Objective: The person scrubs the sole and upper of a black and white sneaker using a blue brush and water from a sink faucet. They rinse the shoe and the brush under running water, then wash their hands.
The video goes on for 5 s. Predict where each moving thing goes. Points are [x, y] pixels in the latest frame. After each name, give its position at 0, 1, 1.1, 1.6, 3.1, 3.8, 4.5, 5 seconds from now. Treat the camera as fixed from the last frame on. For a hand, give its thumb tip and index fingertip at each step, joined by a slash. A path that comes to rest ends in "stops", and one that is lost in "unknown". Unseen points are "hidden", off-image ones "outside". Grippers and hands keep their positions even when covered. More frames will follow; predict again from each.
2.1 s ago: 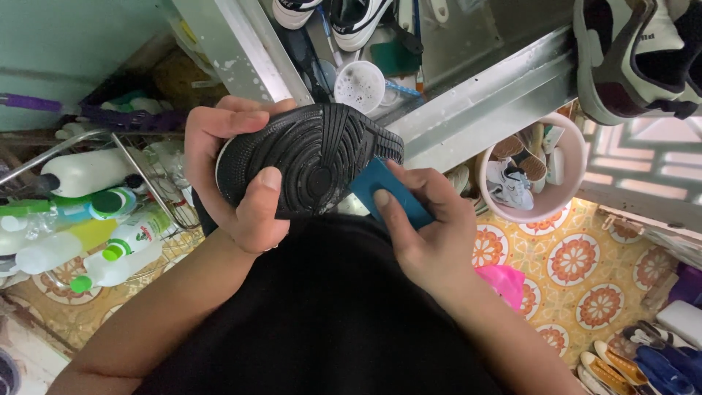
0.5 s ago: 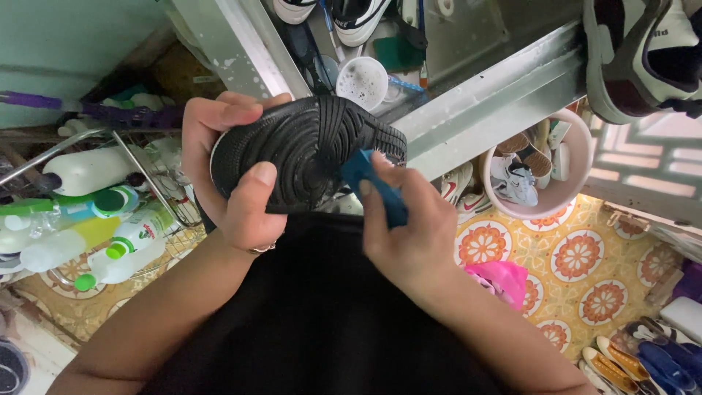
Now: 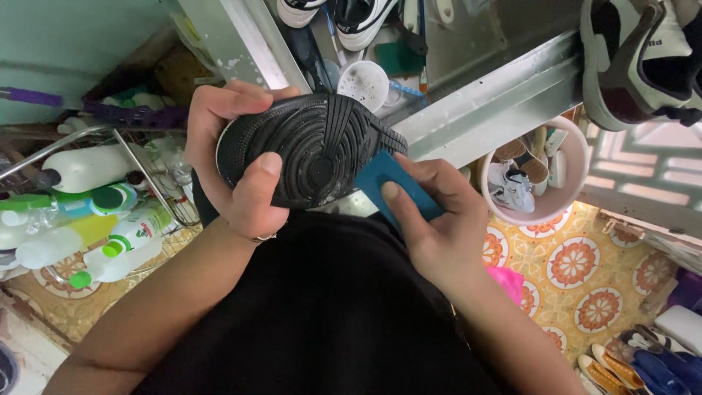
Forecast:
blue scrub brush: [397, 191] [380, 187] [368, 183] [388, 192] [397, 192] [389, 176] [379, 182] [378, 184]
left hand: [272, 160]/[264, 108] [270, 159]/[262, 106] [266, 155]/[257, 102] [263, 156]/[258, 104] [276, 153]/[270, 101] [268, 155]/[262, 103] [260, 150]/[252, 102] [269, 154]/[262, 102]
right hand: [389, 186]/[397, 172] [372, 184]/[381, 173] [363, 181]/[370, 166] [382, 187]/[394, 179] [394, 186]/[402, 173] [381, 177]/[396, 158] [372, 180]/[385, 163] [371, 182]/[381, 165]

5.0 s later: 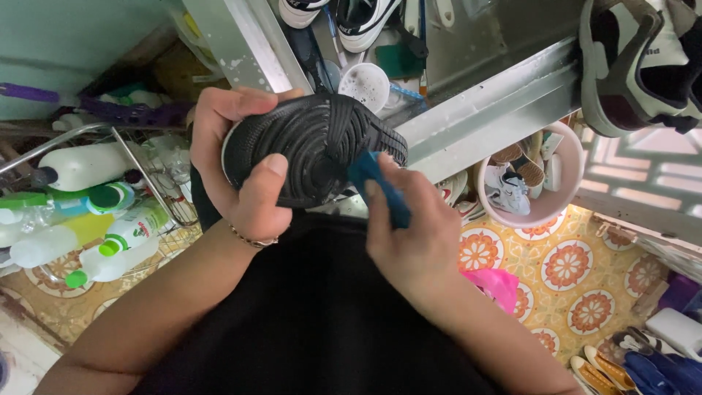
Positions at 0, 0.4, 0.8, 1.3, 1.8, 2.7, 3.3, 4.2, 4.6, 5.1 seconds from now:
black and white sneaker: [311, 149] [296, 126] [305, 121] [297, 123] [312, 123] [372, 100] [384, 93] [387, 88] [395, 88] [393, 86]
blue scrub brush: [380, 188] [432, 153] [422, 139] [420, 149] [421, 141] [423, 167] [420, 172] [427, 165] stops
left hand: [275, 157]/[268, 106] [227, 113]/[235, 58] [217, 52]/[236, 34] [220, 69]/[222, 45] [248, 57]/[245, 23] [353, 130]/[311, 25] [334, 109]/[319, 43] [351, 109]/[351, 57] [327, 106]/[339, 120] [365, 108]/[352, 47]
right hand: [373, 186]/[383, 168] [427, 153]/[450, 123] [413, 140]/[410, 125] [408, 152]/[405, 140] [411, 145]/[398, 132] [375, 187]/[396, 147] [363, 184]/[407, 152] [360, 175]/[406, 148] [367, 176]/[411, 149] [366, 175]/[405, 144]

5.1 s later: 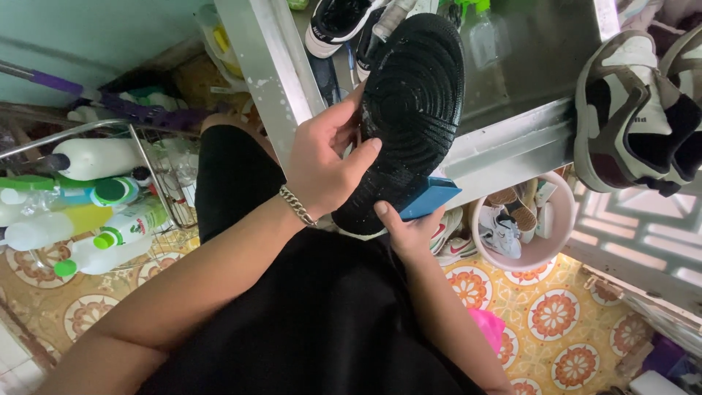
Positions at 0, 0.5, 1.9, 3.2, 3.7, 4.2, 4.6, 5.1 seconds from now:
left hand: [379, 140]/[375, 85] [372, 140]/[378, 118] [374, 131]/[379, 90] [363, 151]/[374, 91] [372, 142]/[371, 86] [371, 139]/[369, 85] [381, 143]/[373, 87] [374, 139]/[378, 88]
right hand: [370, 200]/[411, 176] [368, 200]/[406, 175] [366, 203]/[407, 180] [369, 198]/[401, 174] [369, 200]/[403, 175] [373, 200]/[403, 176] [368, 199]/[400, 173] [369, 199]/[392, 177]

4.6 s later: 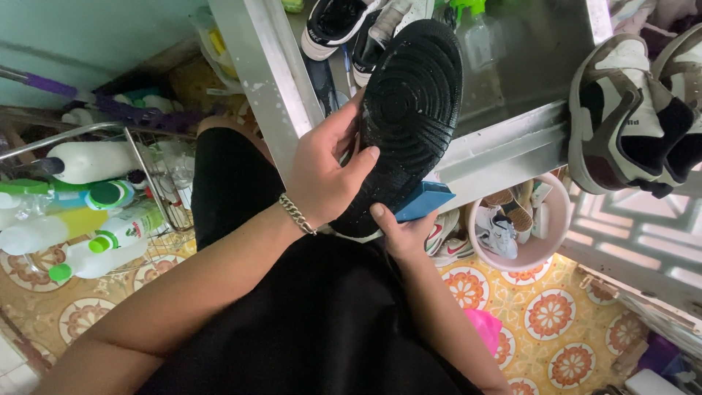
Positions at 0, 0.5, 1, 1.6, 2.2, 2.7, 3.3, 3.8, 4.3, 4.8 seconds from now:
black and white sneaker: [406, 127] [406, 128] [403, 129] [397, 144] [392, 153] [393, 148] [362, 159] [360, 156] [364, 155] [357, 159]
blue scrub brush: [423, 201] [423, 202] [414, 204] [433, 203] [424, 213] [417, 216] [444, 188] [419, 153] [396, 172] [406, 144]
left hand: [378, 147]/[370, 91] [372, 142]/[375, 92] [364, 133]/[358, 101] [356, 110]/[355, 64] [388, 136]/[383, 48] [360, 121]/[390, 52] [370, 119]/[343, 84] [370, 125]/[381, 83] [341, 86]/[379, 98] [326, 83]/[369, 99]
right hand: [366, 202]/[397, 176] [367, 201]/[389, 180] [364, 203]/[387, 182] [387, 217]/[416, 183] [382, 227]/[399, 183] [374, 224]/[386, 191] [440, 184]/[453, 166] [405, 169]/[435, 130] [392, 189]/[399, 158] [389, 177]/[402, 146]

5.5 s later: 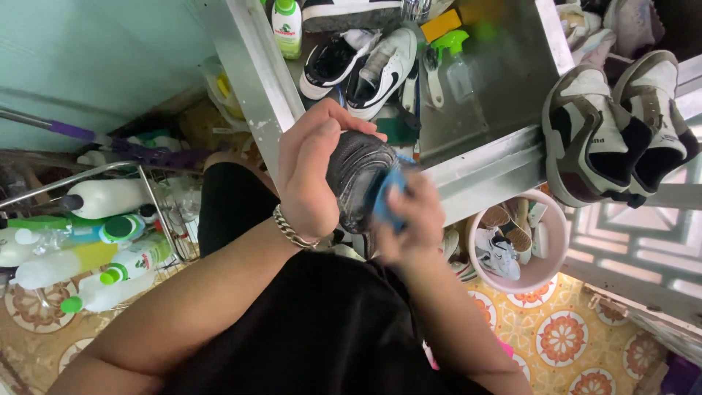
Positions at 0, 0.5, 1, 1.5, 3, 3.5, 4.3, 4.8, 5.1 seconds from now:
black and white sneaker: [356, 184] [350, 177] [264, 173] [273, 204] [326, 215] [322, 216] [327, 217] stops
blue scrub brush: [391, 195] [369, 203] [368, 162] [367, 141] [390, 156] [328, 217] [367, 167] [354, 172] [371, 162]
left hand: [333, 126]/[368, 138] [327, 129]/[363, 139] [224, 185]/[180, 162] [223, 229]/[219, 211] [306, 253]/[303, 195] [314, 250]/[311, 195] [317, 249]/[308, 194] [333, 256]/[316, 198] [328, 256]/[326, 205]
right hand: [382, 216]/[390, 195] [364, 220]/[374, 193] [361, 158]/[356, 146] [366, 162]/[369, 136] [392, 135]/[402, 157] [335, 166]/[350, 185] [365, 141]/[373, 162] [369, 137]/[376, 152] [381, 136]/[387, 155]

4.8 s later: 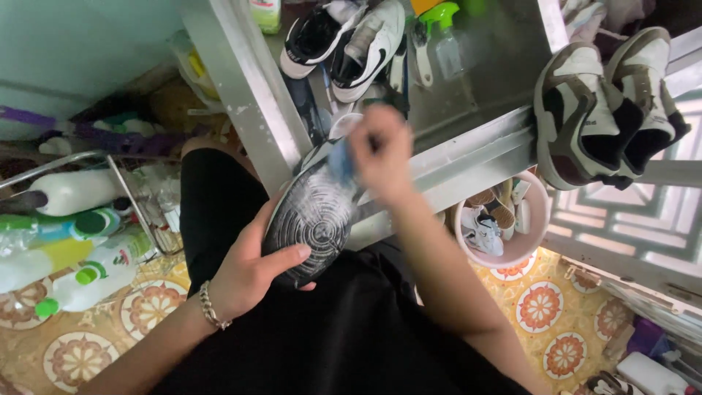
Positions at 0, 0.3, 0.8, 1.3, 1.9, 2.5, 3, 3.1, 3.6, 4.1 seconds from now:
black and white sneaker: [315, 211] [318, 210] [322, 203] [326, 192] [324, 194] [310, 205] [315, 211] [318, 206] [320, 209] [311, 201]
blue scrub brush: [343, 160] [361, 149] [356, 197] [316, 272] [315, 260] [383, 175] [377, 200] [333, 245] [392, 184] [422, 115]
left hand: [325, 253]/[304, 189] [320, 253]/[315, 197] [315, 246]/[309, 190] [308, 245]/[306, 189] [309, 246]/[308, 190] [262, 266]/[296, 212] [285, 268]/[289, 207] [286, 267]/[291, 206] [300, 275]/[301, 211] [270, 229]/[301, 226]
right hand: [358, 123]/[366, 138] [371, 121]/[377, 141] [358, 173]/[363, 192] [326, 216]/[329, 228] [335, 201]/[337, 216] [395, 145]/[401, 169] [390, 171]/[401, 196] [356, 195]/[365, 218] [395, 163]/[406, 189] [433, 119]/[431, 107]

